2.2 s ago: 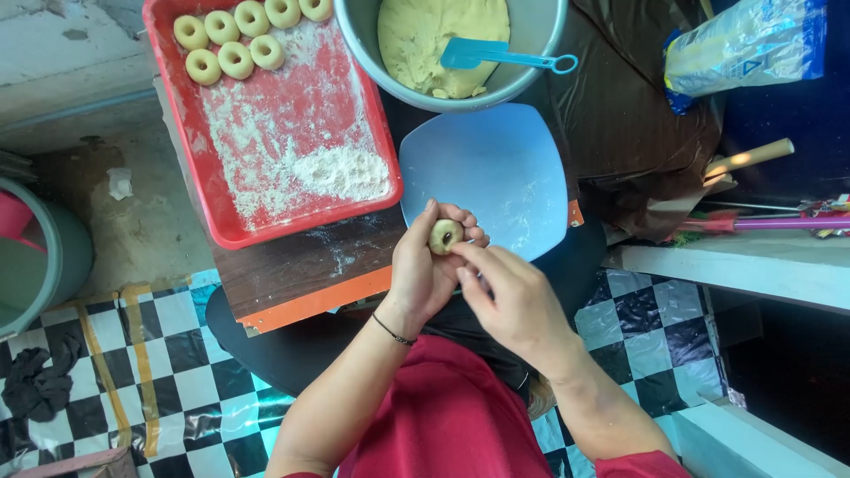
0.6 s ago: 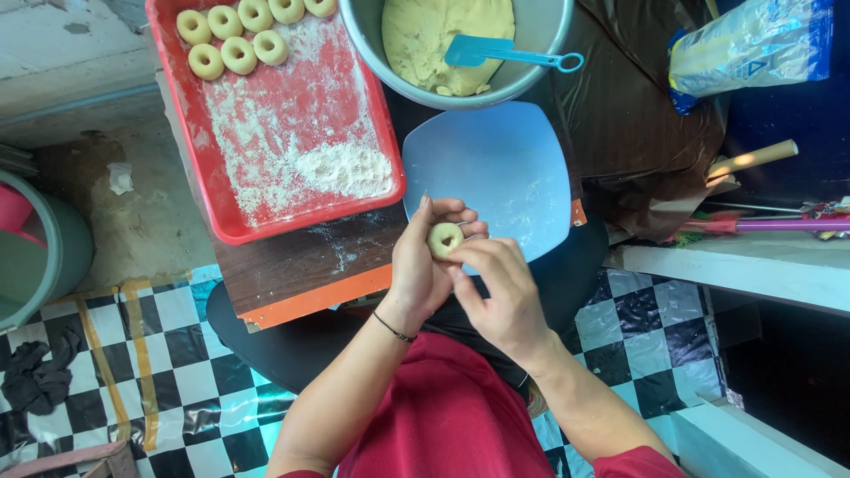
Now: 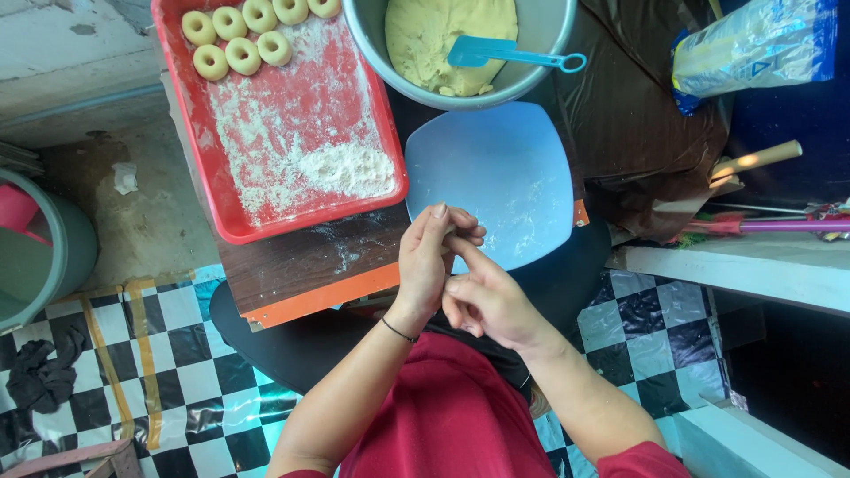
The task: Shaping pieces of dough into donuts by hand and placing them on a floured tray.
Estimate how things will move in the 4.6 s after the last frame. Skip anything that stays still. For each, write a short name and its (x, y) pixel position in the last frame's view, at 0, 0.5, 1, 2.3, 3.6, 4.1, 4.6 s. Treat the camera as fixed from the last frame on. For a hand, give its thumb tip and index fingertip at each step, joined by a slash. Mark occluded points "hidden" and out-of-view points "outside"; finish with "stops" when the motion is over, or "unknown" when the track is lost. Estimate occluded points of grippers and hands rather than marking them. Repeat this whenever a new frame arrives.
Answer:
ring-shaped dough donut: hidden hidden (446, 234) (471, 235) (471, 238) (464, 242) (466, 228)
left hand: (439, 207)/(467, 223) (448, 206)/(467, 229) (430, 192)/(471, 201) (448, 224)/(472, 226) (451, 215)/(472, 230) (447, 211)/(464, 232) (451, 211)/(467, 223)
right hand: (451, 287)/(435, 236) (450, 283)/(439, 249) (487, 242)/(473, 212) (485, 237)/(476, 211) (483, 231)/(478, 213) (476, 237)/(471, 218) (475, 231)/(471, 208)

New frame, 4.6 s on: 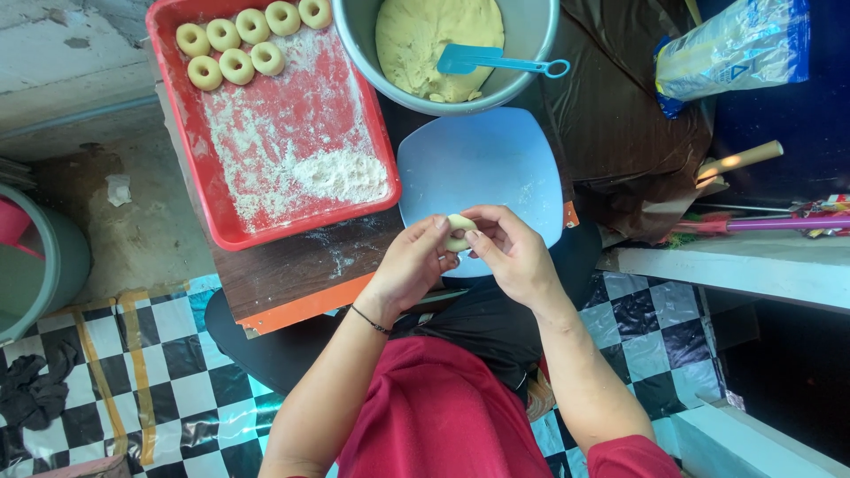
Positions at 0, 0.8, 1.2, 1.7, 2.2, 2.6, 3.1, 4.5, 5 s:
ring-shaped dough donut: (458, 232) (481, 181) (476, 182) (487, 171) (493, 176) (495, 179) (482, 186) (495, 175) (475, 175)
left hand: (443, 216)/(460, 227) (427, 221)/(438, 216) (411, 235)/(413, 226) (410, 237)/(415, 226) (409, 239)/(415, 227) (408, 240)/(408, 212) (409, 241)/(401, 205) stops
right hand: (467, 235)/(463, 212) (495, 192)/(494, 172) (487, 203)/(477, 183) (504, 202)/(488, 178) (508, 197)/(495, 178) (510, 201)/(495, 182) (500, 205)/(487, 188) (507, 200)/(497, 179) (501, 200)/(482, 176)

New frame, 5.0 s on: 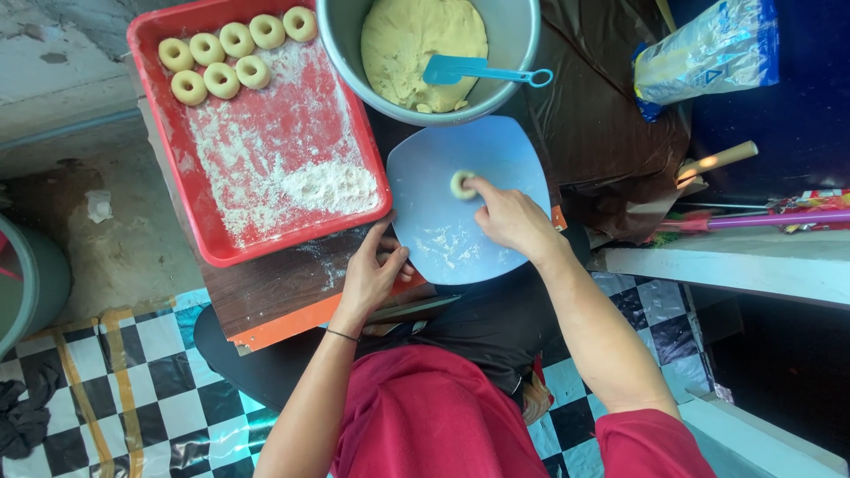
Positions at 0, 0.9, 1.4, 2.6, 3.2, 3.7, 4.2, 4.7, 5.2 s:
ring-shaped dough donut: (464, 185) (472, 187) (471, 196) (480, 182) (477, 197) (468, 202) (425, 164) (408, 196) (503, 179)
right hand: (490, 209)/(471, 185) (474, 197)/(478, 180) (465, 212)/(472, 198) (472, 196)/(478, 193) (496, 213)/(481, 201) (490, 218)/(472, 205) (448, 195)/(429, 177) (432, 203)/(409, 196) (516, 198)/(507, 185)

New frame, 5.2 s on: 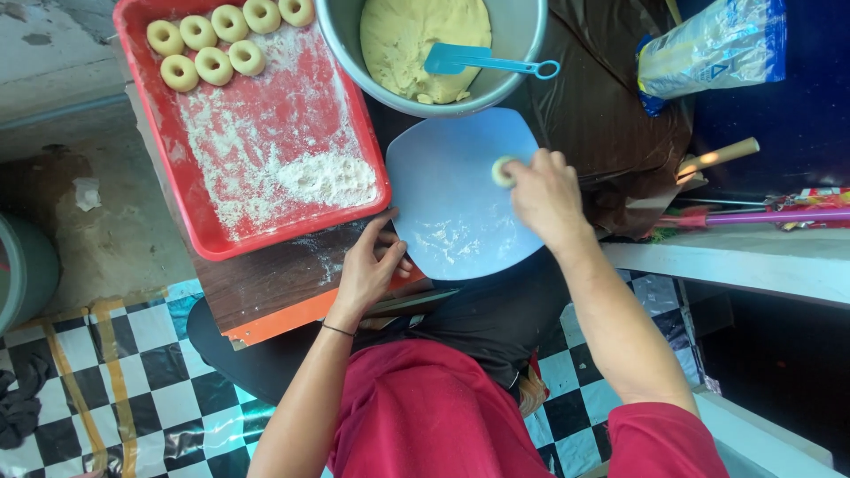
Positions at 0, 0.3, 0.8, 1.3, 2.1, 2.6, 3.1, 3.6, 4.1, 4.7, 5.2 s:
ring-shaped dough donut: (505, 171) (505, 185) (476, 170) (457, 176) (468, 177) (453, 224) (459, 226) (437, 241) (427, 241) (455, 231) (402, 206)
left hand: (400, 247)/(395, 211) (400, 247)/(395, 211) (401, 247)/(396, 212) (401, 248)/(396, 212) (399, 245)/(395, 215) (443, 234)/(440, 218) (417, 216)/(442, 205) (427, 208)/(453, 219) (403, 196)/(447, 198) (453, 229)/(459, 209) (390, 249)/(394, 234)
right hand: (518, 190)/(510, 177) (532, 206)/(511, 195) (488, 196)/(477, 174) (484, 203)/(461, 181) (466, 195)/(471, 181) (465, 214)/(456, 198) (460, 236)/(462, 210) (455, 270)/(437, 246) (467, 242)/(462, 224) (464, 230)/(463, 210) (405, 205)/(395, 185)

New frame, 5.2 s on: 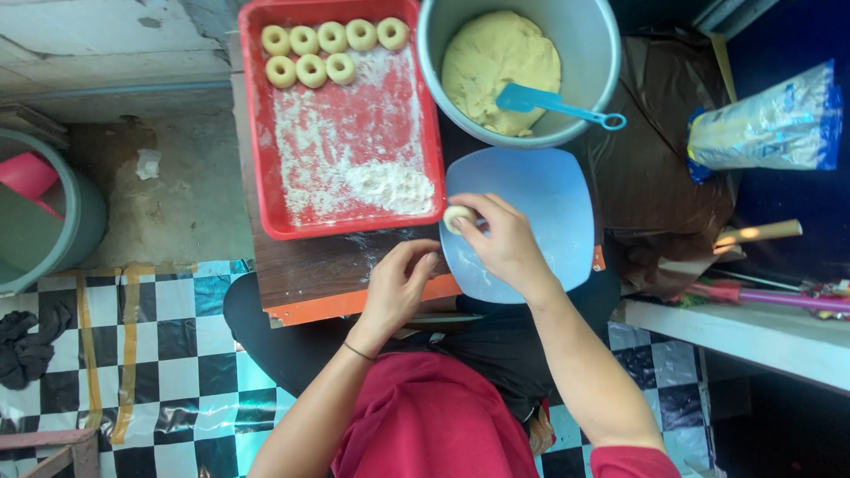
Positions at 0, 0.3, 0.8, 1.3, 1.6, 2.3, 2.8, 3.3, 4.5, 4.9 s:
ring-shaped dough donut: (458, 218) (379, 130) (391, 126) (381, 76) (366, 73) (375, 69) stops
blue plastic spatula: (547, 104) (547, 104) (547, 104) (547, 104) (547, 104) (547, 104) (547, 104) (531, 127) (539, 56) (535, 61)
left hand: (432, 259)/(437, 245) (380, 251)/(385, 241) (380, 247)/(389, 238) (375, 251)/(387, 245) (385, 255)/(395, 248) (341, 49)/outside outside (497, 132)/(474, 130) (473, 107)/(476, 108) (488, 104)/(492, 91)
right hand: (455, 219)/(449, 199) (378, 129)/(374, 112) (398, 130)/(394, 131) (388, 86)/(375, 77) (374, 73)/(349, 60) (419, 134)/(449, 40) (498, 129)/(513, 82) (543, 115)/(547, 113) (548, 91)/(546, 73) (546, 90)/(542, 76)

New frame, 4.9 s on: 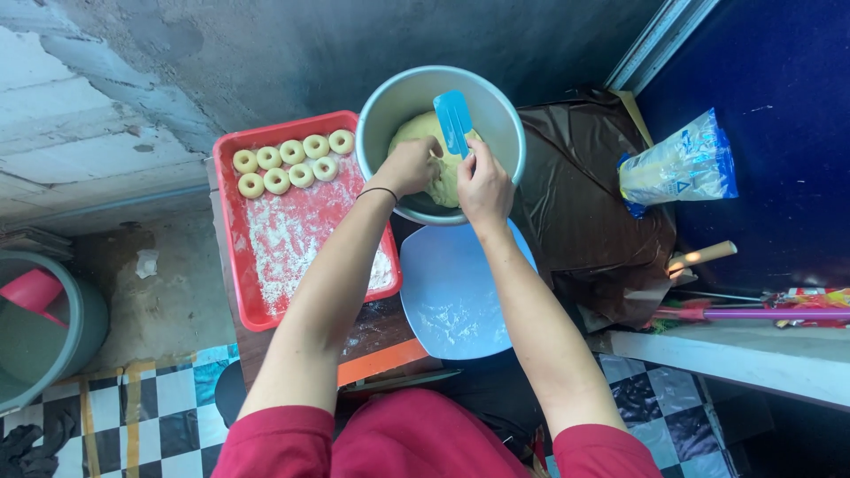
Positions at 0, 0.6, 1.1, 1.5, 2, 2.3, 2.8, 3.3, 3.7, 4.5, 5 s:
blue plastic spatula: (457, 133) (452, 131) (444, 132) (455, 120) (404, 153) (396, 189) (434, 145) (482, 117) (467, 143) (434, 170) (432, 166)
left hand: (433, 167)/(436, 156) (420, 164)/(432, 159) (425, 180)/(428, 163) (420, 161)/(417, 152) (412, 156)/(419, 143) (419, 165)/(422, 150) (410, 176)/(418, 163) (422, 155)/(420, 150) (414, 160)/(415, 154) (419, 142)/(420, 136) (427, 140)/(426, 141)
right hand: (472, 153)/(467, 142) (466, 154)/(463, 143) (461, 153)/(459, 143) (469, 148)/(464, 127) (415, 181)/(420, 190) (415, 204)/(415, 207) (412, 184)/(417, 193) (466, 139)/(455, 126) (480, 168)/(482, 177) (437, 184)/(433, 182) (425, 161)/(421, 161)

